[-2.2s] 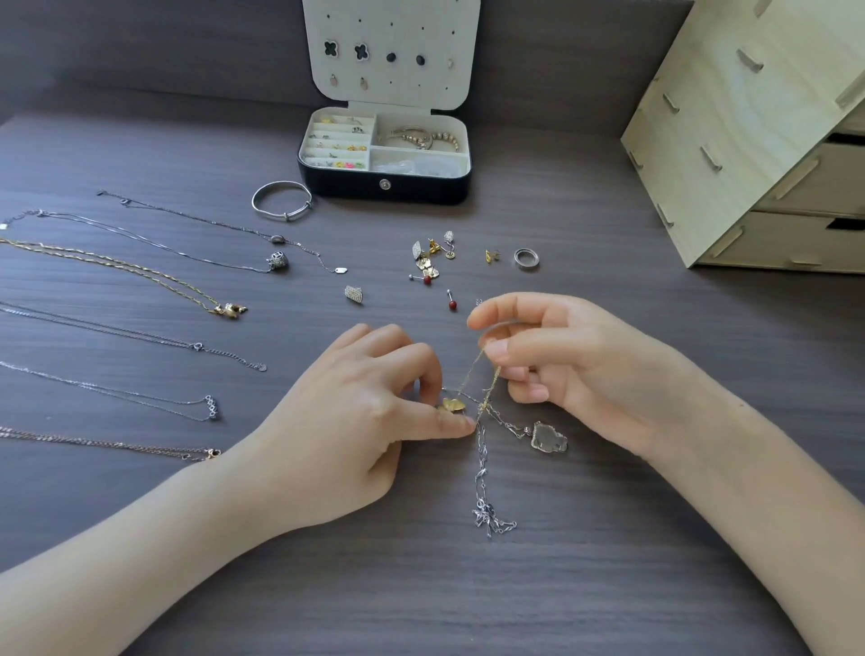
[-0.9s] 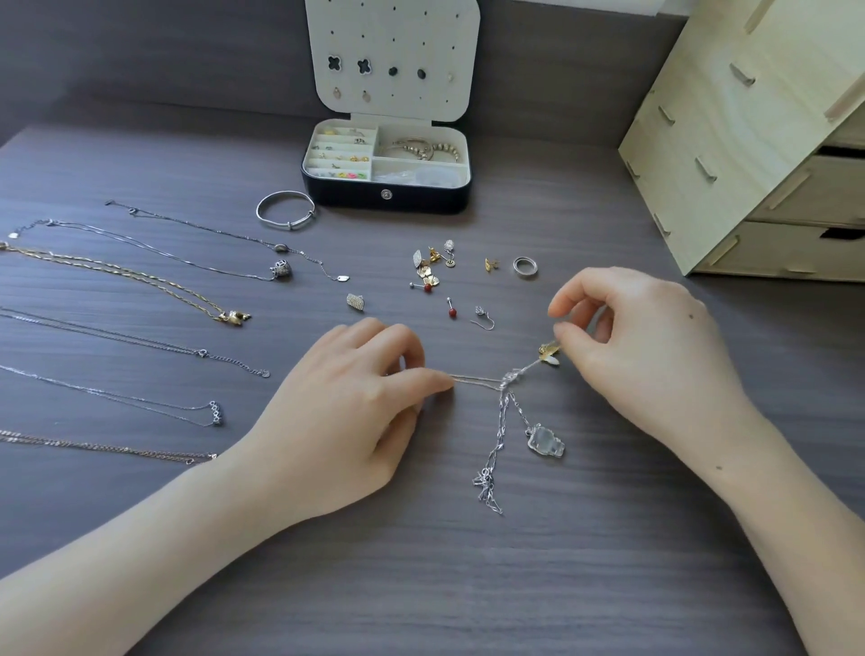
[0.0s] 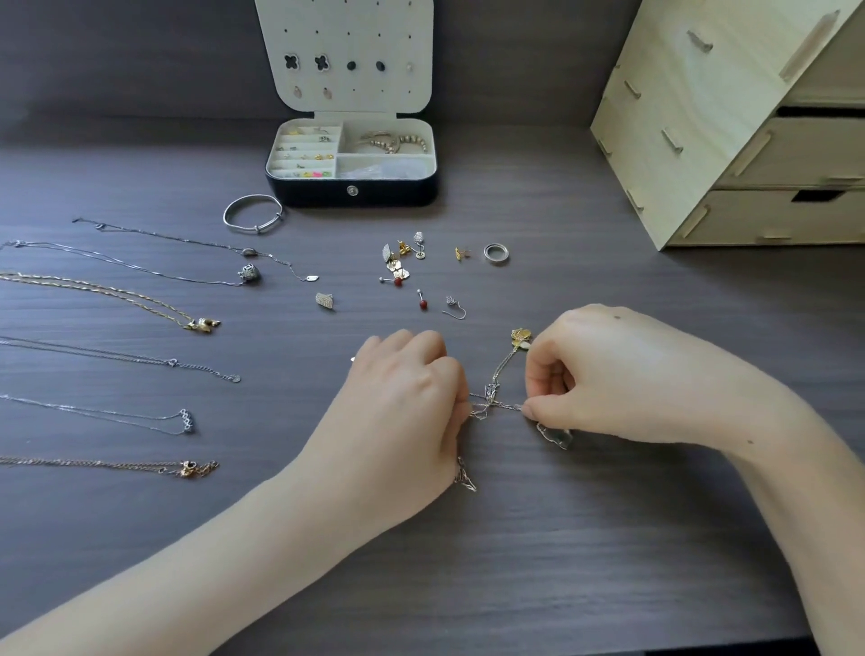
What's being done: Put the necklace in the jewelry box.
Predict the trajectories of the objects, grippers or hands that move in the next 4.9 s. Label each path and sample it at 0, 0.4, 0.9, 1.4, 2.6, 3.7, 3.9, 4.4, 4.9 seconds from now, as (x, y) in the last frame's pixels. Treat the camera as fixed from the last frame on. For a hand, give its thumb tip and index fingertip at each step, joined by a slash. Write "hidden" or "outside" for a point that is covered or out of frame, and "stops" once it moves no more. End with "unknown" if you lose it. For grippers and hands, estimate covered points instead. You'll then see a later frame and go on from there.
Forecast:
gold necklace with butterfly pendant: (503, 365) (492, 369) (489, 377) (492, 372) (462, 389) stops
silver necklace with clear pendant: (497, 410) (476, 385) (487, 390) (481, 404) (474, 430) stops
left hand: (456, 414)/(446, 423) (440, 350)/(435, 371) (447, 384)/(473, 378) (460, 395)/(469, 406) (455, 393)/(462, 410) (448, 387)/(452, 401) (457, 384)/(451, 399) (469, 391)/(460, 398) (461, 395)/(452, 397)
right hand: (516, 394)/(544, 403) (506, 377)/(524, 386) (516, 386)/(529, 392) (488, 427)/(510, 433) (459, 382)/(472, 390) (471, 412)/(482, 424) (463, 380)/(462, 388) (469, 388)/(472, 399) (455, 397)/(470, 400)

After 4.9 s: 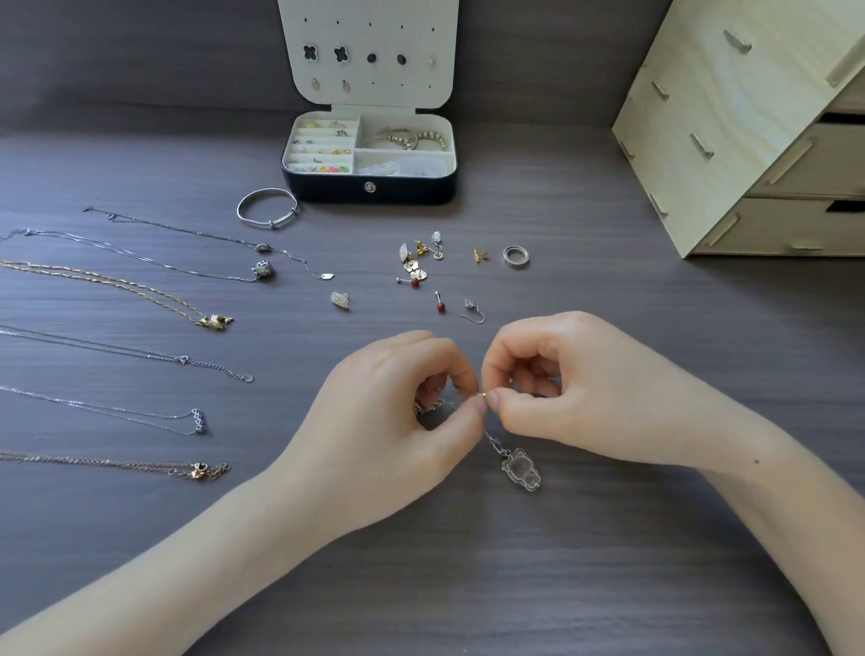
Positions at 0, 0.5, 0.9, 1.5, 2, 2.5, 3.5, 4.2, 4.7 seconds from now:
gold necklace with butterfly pendant: (482, 395) (488, 395) (486, 396) (483, 386) (486, 390) (491, 379) (495, 354) (496, 355) (490, 345)
silver necklace with clear pendant: (497, 445) (499, 442) (497, 442) (481, 433) (478, 422) (481, 421) (480, 398) (488, 400) (474, 400)
left hand: (484, 405)/(473, 406) (476, 404)/(476, 407) (477, 405)/(477, 410) (465, 408)/(464, 409) (458, 401)/(448, 408) (449, 387)/(443, 396) (488, 375)/(472, 376) (468, 390)/(473, 374) (469, 363)/(467, 362)
right hand: (476, 406)/(492, 409) (499, 395)/(497, 399) (491, 397)/(500, 402) (499, 388)/(488, 366) (501, 395)/(484, 379) (519, 372)/(508, 386) (516, 340)/(503, 345) (510, 324)/(497, 332) (493, 318)/(494, 332)

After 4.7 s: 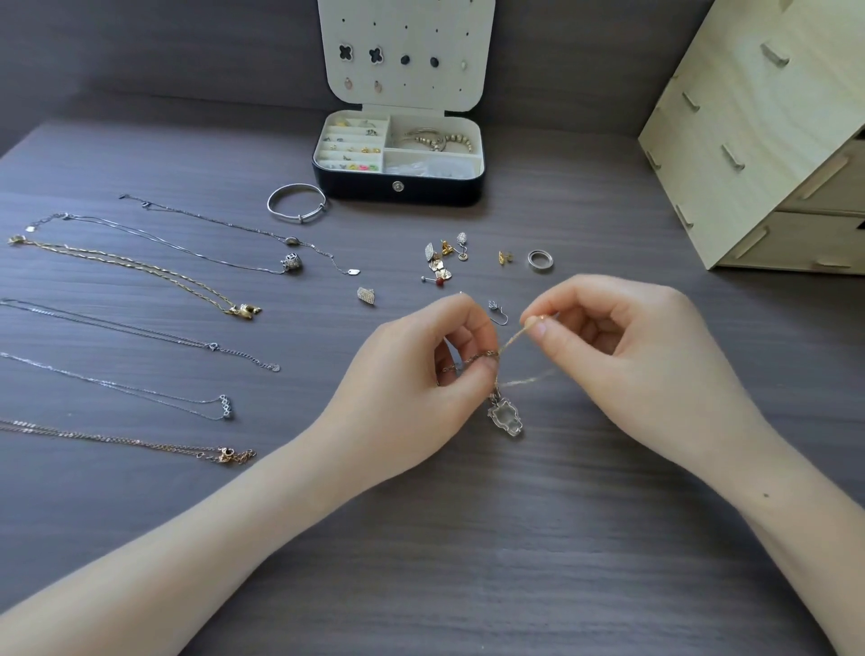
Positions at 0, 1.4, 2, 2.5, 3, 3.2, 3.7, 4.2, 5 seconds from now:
gold necklace with butterfly pendant: (515, 346) (492, 463) (500, 458) (495, 445) (498, 446) (497, 441) stops
silver necklace with clear pendant: (499, 399) (453, 466) (462, 454) (475, 444) (477, 437) (475, 431) (470, 430) (471, 429) (492, 421)
left hand: (494, 363)/(494, 361) (387, 429)/(388, 443) (493, 409)/(494, 413) (479, 394)/(482, 401) (479, 390)/(482, 395) (477, 385)/(479, 390) (486, 379)/(486, 381) (486, 379)/(490, 380) (491, 371)/(498, 367)
right hand: (521, 319)/(522, 333) (501, 393)/(503, 388) (502, 425)/(523, 415) (525, 418)/(545, 413) (508, 395)/(516, 393) (519, 385)/(521, 385) (516, 386)/(511, 385) (525, 402)/(497, 373) (530, 390)/(507, 342)

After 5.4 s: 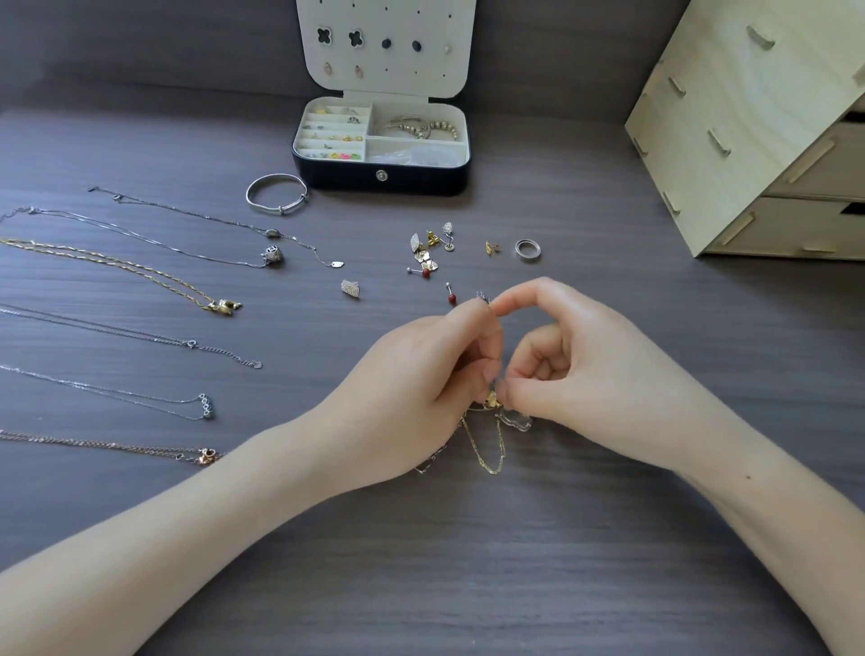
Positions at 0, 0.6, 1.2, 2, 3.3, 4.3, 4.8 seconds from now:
gold necklace with butterfly pendant: (485, 427) (484, 420) (484, 419) (489, 416) (502, 443) (493, 429) (508, 450)
silver necklace with clear pendant: (478, 413) (479, 404) (476, 404) (478, 412) (463, 395) (467, 406) (467, 406)
left hand: (485, 366)/(493, 368) (483, 368)/(486, 368) (482, 370)/(487, 374) (483, 372)/(488, 372) (499, 332)/(508, 327) (356, 340)/(404, 334) (375, 410)/(450, 401)
right hand: (490, 390)/(481, 317) (493, 374)/(472, 355) (484, 378)/(495, 390) (498, 354)/(509, 358) (532, 482)/(543, 494) (542, 549)/(548, 521) (488, 377)/(480, 341)

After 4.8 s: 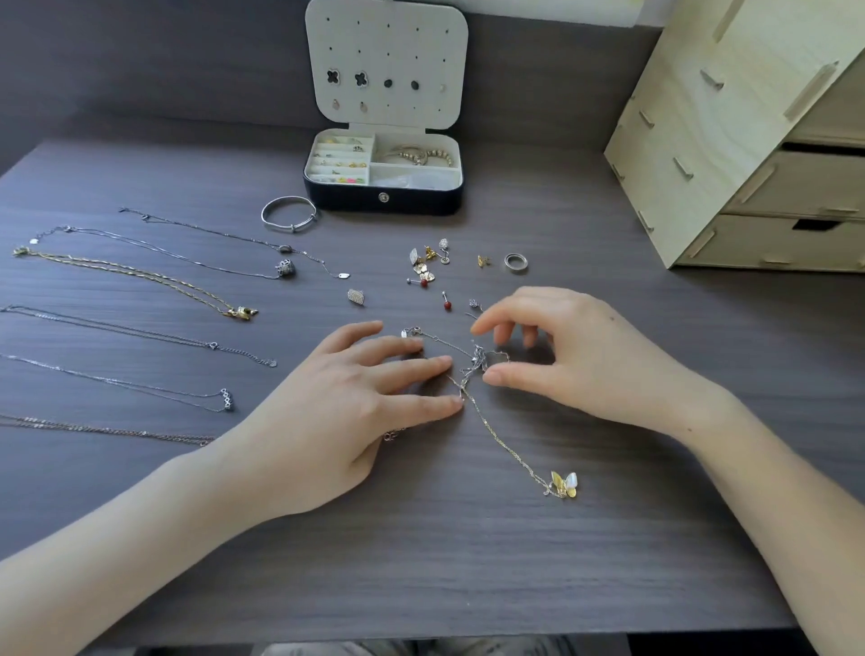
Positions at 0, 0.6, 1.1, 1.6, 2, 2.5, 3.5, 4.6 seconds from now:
gold necklace with butterfly pendant: (497, 437) (497, 437) (498, 436) (506, 451) (498, 447) (420, 433) (383, 444) (413, 411)
silver necklace with clear pendant: (468, 379) (470, 379) (456, 405) (456, 405) (456, 405) (456, 405) (456, 405) (437, 400)
left hand: (378, 402)/(446, 397) (358, 404)/(445, 405) (376, 393)/(416, 392) (405, 438)/(431, 439) (411, 468)/(444, 451) (343, 454)/(368, 448) (419, 358)/(419, 358) (424, 285)/(410, 279)
right hand: (480, 373)/(472, 341) (519, 339)/(518, 339) (540, 515)/(561, 497) (567, 521)/(581, 507) (545, 429)/(567, 426) (357, 393)/(377, 386) (382, 507)/(401, 473) (461, 396)/(470, 385)

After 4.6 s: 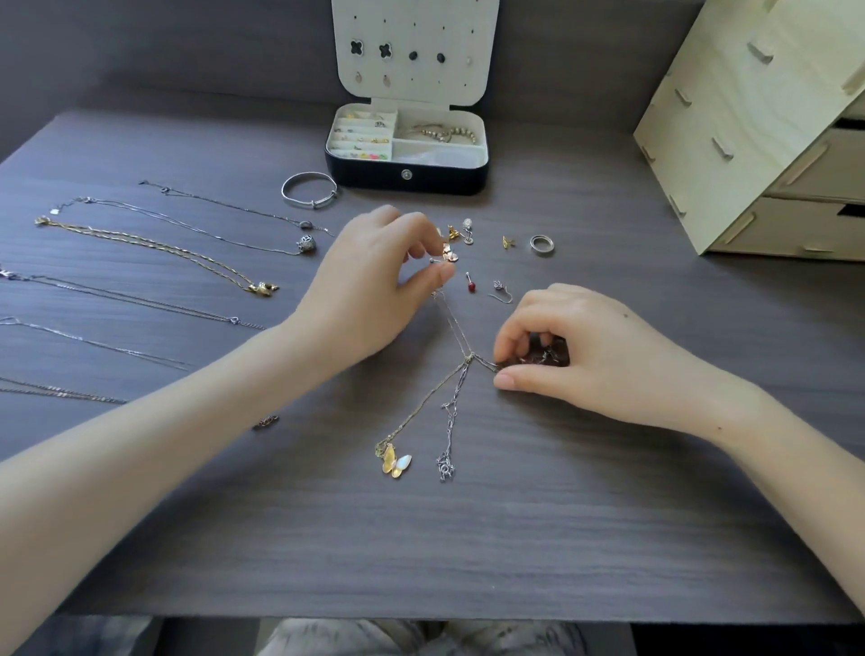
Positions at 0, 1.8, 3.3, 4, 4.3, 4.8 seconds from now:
gold necklace with butterfly pendant: (432, 394) (449, 390) (449, 362) (489, 359) (493, 362) (495, 352)
silver necklace with clear pendant: (462, 381) (475, 396) (485, 405) stops
left hand: (448, 264)/(434, 258) (435, 370)/(466, 347) (442, 320)/(436, 337) (517, 277)/(533, 276) (524, 297)/(544, 304) (408, 352)/(488, 373)
right hand: (485, 378)/(495, 368) (512, 393)/(482, 413) (500, 381)/(510, 391) (501, 383)/(510, 394) (502, 383)/(512, 394) (491, 347)/(496, 358)

